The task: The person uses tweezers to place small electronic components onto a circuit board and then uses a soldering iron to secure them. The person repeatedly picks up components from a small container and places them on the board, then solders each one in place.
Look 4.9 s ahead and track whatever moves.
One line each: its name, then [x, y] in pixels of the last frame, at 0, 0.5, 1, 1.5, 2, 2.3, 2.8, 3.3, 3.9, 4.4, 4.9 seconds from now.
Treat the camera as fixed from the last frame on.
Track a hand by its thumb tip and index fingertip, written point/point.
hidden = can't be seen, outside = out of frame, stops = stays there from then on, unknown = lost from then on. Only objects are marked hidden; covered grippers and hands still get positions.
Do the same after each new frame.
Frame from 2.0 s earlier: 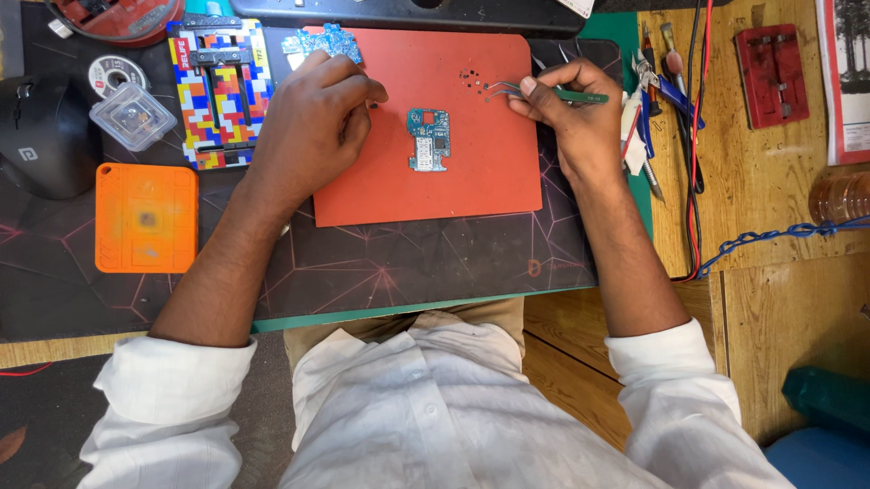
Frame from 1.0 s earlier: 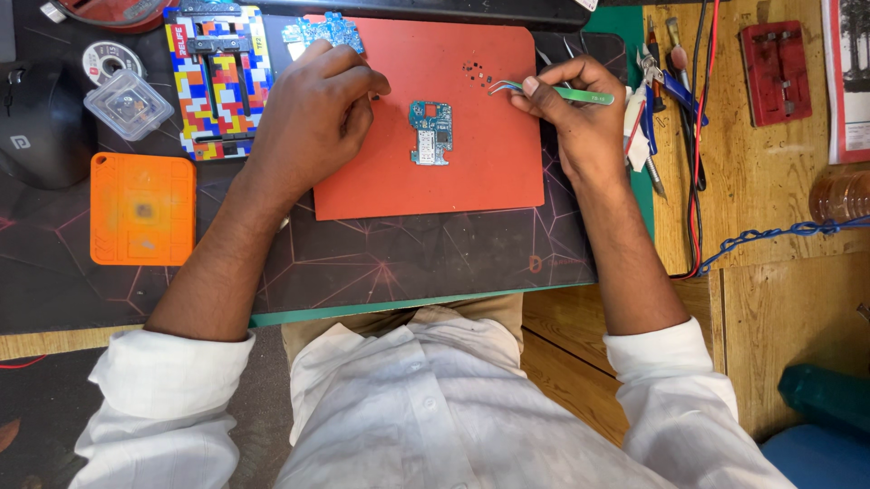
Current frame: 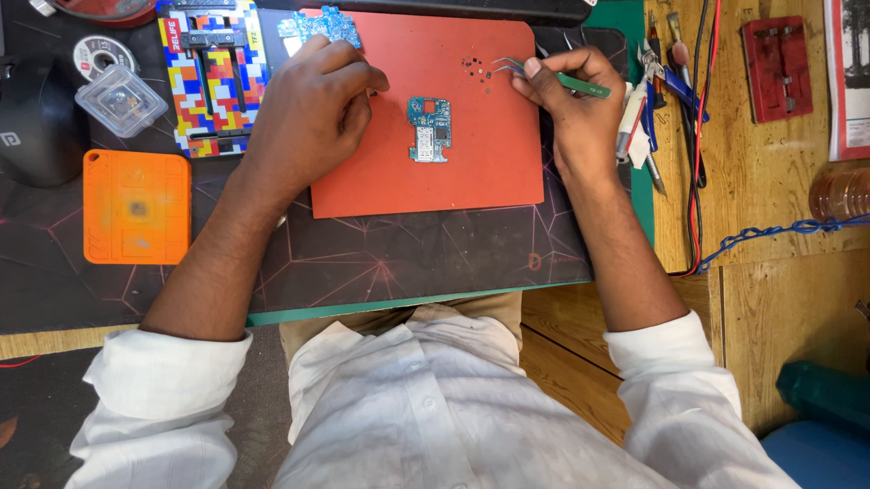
green curved tweezers: [553, 77] [550, 76] [548, 78] [547, 80] [548, 81] [546, 83] [532, 81] [534, 82] [533, 82] [533, 84] [546, 82]
right hand: [535, 63]/[543, 70] [532, 62]/[539, 70] [529, 64]/[538, 72] [526, 68]/[536, 72] [526, 70]/[538, 73] [525, 72]/[537, 75] [507, 73]/[519, 75] [512, 73]/[524, 75] [511, 73]/[524, 75] [512, 76]/[524, 77] [525, 70]/[536, 74]

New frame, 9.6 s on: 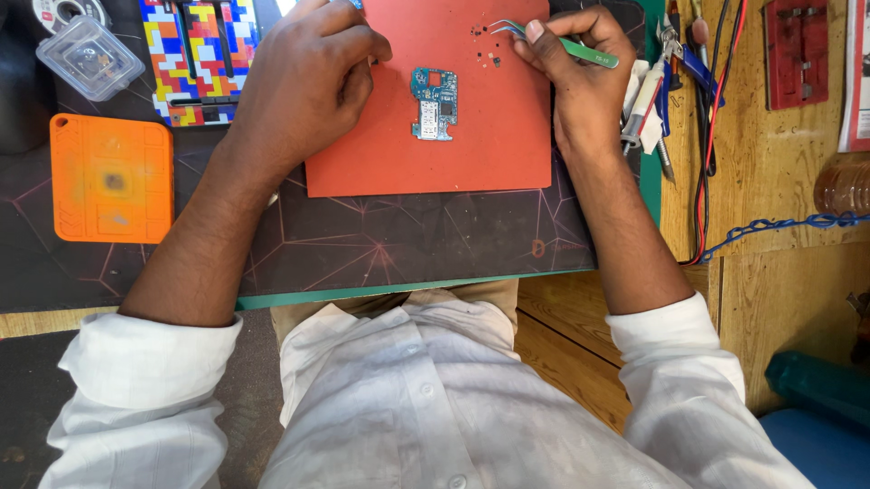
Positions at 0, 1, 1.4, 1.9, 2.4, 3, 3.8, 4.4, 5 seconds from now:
left hand: [358, 60]/[371, 59] [358, 60]/[370, 61] [358, 61]/[368, 61] [357, 62]/[367, 62] [356, 62]/[369, 63] [359, 62]/[372, 63] [357, 65]/[369, 66] [401, 71]/[407, 47] [431, 141]/[439, 63]
right hand: [536, 30]/[548, 35] [528, 25]/[540, 35] [531, 27]/[543, 36] [527, 28]/[540, 34] [527, 28]/[540, 32] [528, 28]/[543, 34] [523, 34]/[537, 35] [528, 22]/[546, 21] [525, 19]/[540, 17]

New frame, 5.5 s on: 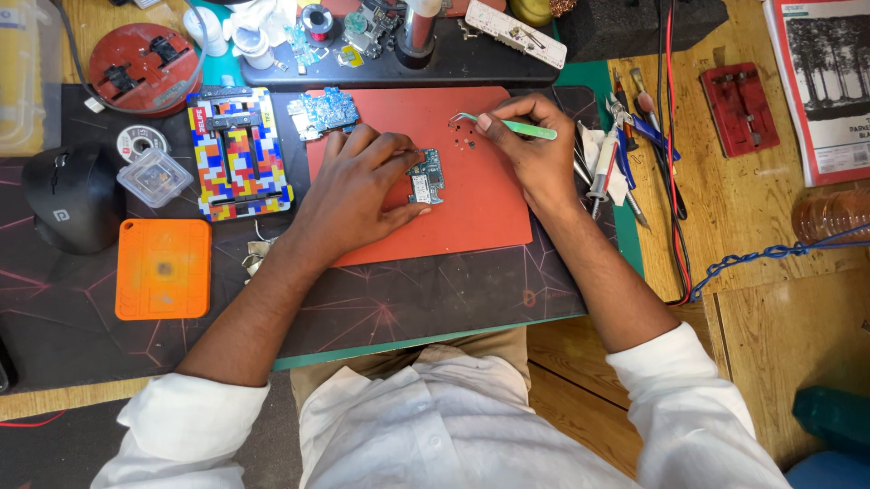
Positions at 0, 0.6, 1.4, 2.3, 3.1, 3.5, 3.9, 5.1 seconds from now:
left hand: [425, 214]/[417, 156] [422, 214]/[417, 155] [419, 202]/[415, 161] [416, 194]/[411, 163] stops

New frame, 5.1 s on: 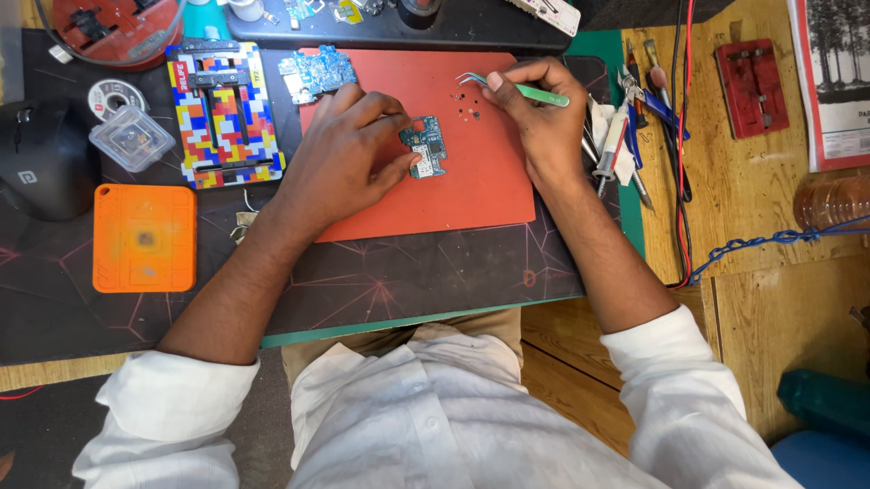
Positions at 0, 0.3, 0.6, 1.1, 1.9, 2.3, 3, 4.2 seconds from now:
green curved tweezers: [515, 88] [521, 92] [506, 114] [493, 134] [517, 118] [521, 117] [519, 117] [527, 112]
small clear plastic component box: [132, 139] [132, 139] [132, 139] [132, 139] [132, 139] [132, 139] [132, 139] [214, 136]
left hand: [414, 165]/[409, 129] [411, 156]/[406, 127] [425, 191]/[408, 115] [404, 187]/[413, 118] [373, 124]/[395, 103] [363, 104]/[359, 94] [360, 110]/[370, 100] [224, 169]/[201, 121]
right hand: [494, 79]/[506, 82] [504, 80]/[514, 84] [485, 118]/[493, 104] [462, 141]/[471, 128] [485, 117]/[499, 99] [489, 115]/[503, 99] [485, 117]/[500, 100] [497, 105]/[504, 94]

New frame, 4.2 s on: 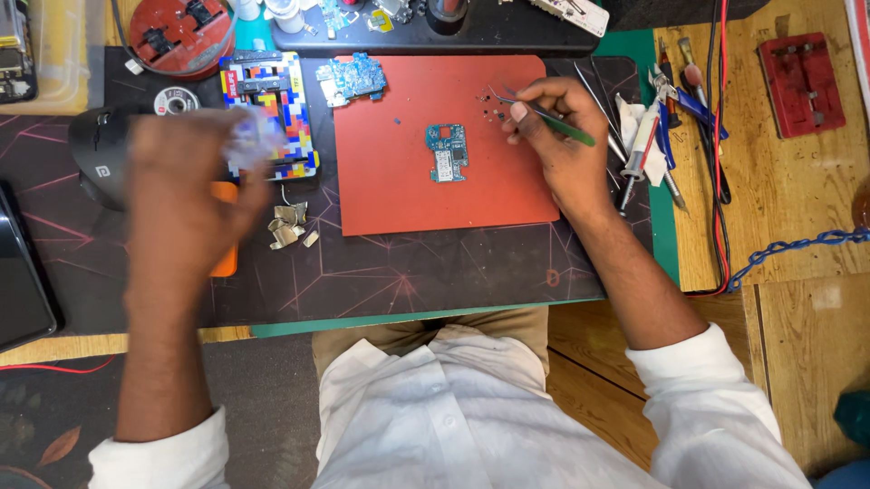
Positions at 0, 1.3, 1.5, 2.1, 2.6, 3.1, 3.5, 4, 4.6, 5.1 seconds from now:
green curved tweezers: [546, 118] [448, 109] [445, 117] [445, 118] [441, 138] [461, 92] [456, 97] [454, 125] [446, 133] [449, 134]
small clear plastic component box: [253, 139] [377, 156] [376, 167] [375, 166] [374, 157] stops
left hand: [261, 168]/[242, 125] [374, 178]/[368, 145] [365, 181]/[363, 145] [354, 148]/[330, 141] [347, 146]/[345, 136] [347, 152]/[344, 142] stops
right hand: [516, 111]/[524, 101] [429, 122]/[428, 105] [426, 127]/[427, 110] [427, 124]/[426, 112] [421, 151]/[416, 133] [440, 102]/[441, 86] [437, 103]/[435, 92] [426, 135]/[422, 121] [427, 145]/[426, 133] [429, 142]/[425, 132]

